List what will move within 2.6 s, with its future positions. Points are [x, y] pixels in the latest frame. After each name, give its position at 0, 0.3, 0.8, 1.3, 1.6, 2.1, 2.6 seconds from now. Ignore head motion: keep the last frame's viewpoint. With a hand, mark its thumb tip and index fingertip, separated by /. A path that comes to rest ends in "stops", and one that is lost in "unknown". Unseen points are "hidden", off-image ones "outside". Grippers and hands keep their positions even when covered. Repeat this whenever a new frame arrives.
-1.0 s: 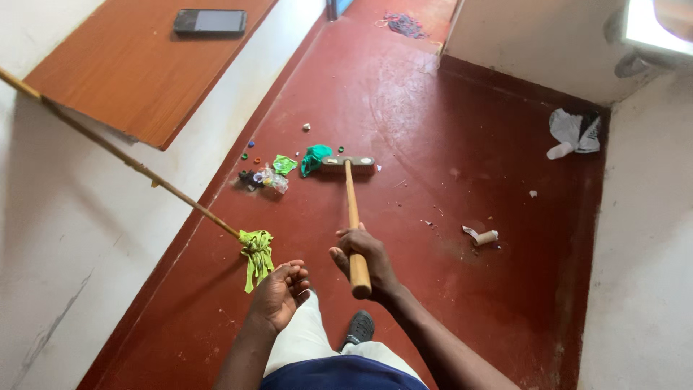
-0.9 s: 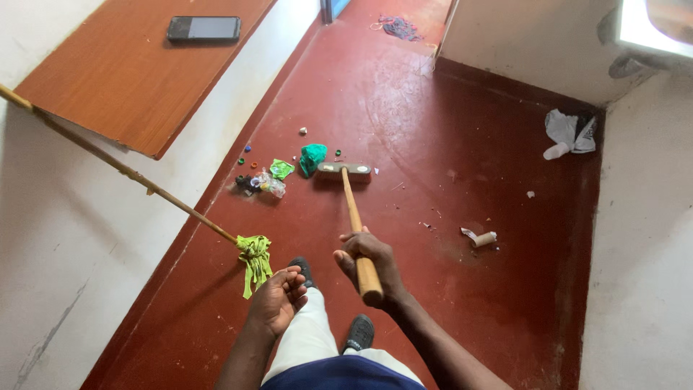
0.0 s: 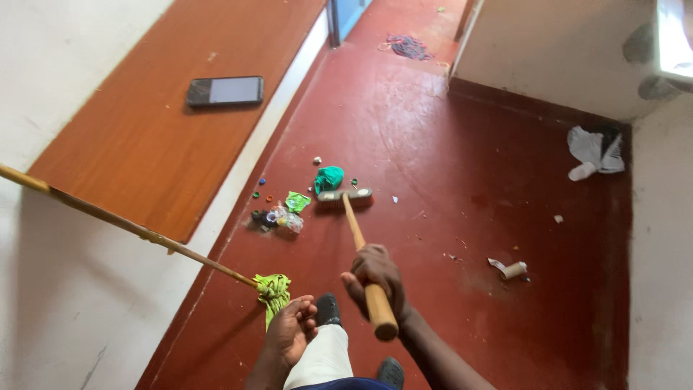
wooden-handled broom: [358, 241] [349, 206] [376, 279] [402, 288] [405, 277] [405, 257] [405, 277]
teal crumpled cloth: [328, 178] [318, 128] [343, 142] stops
green bottle cap: [354, 182] [336, 108] [360, 82] stops
left hand: [305, 301]/[310, 298] [297, 278]/[303, 276] [345, 313]/[351, 309] [352, 334]/[359, 332] [348, 325]/[355, 323] [346, 315]/[353, 312] [358, 308]/[364, 306]
right hand: [343, 275]/[362, 285] [333, 256]/[345, 258] [354, 332]/[374, 335] [380, 342]/[396, 348] [381, 328]/[401, 329] [384, 317]/[399, 315] [389, 328]/[400, 330]

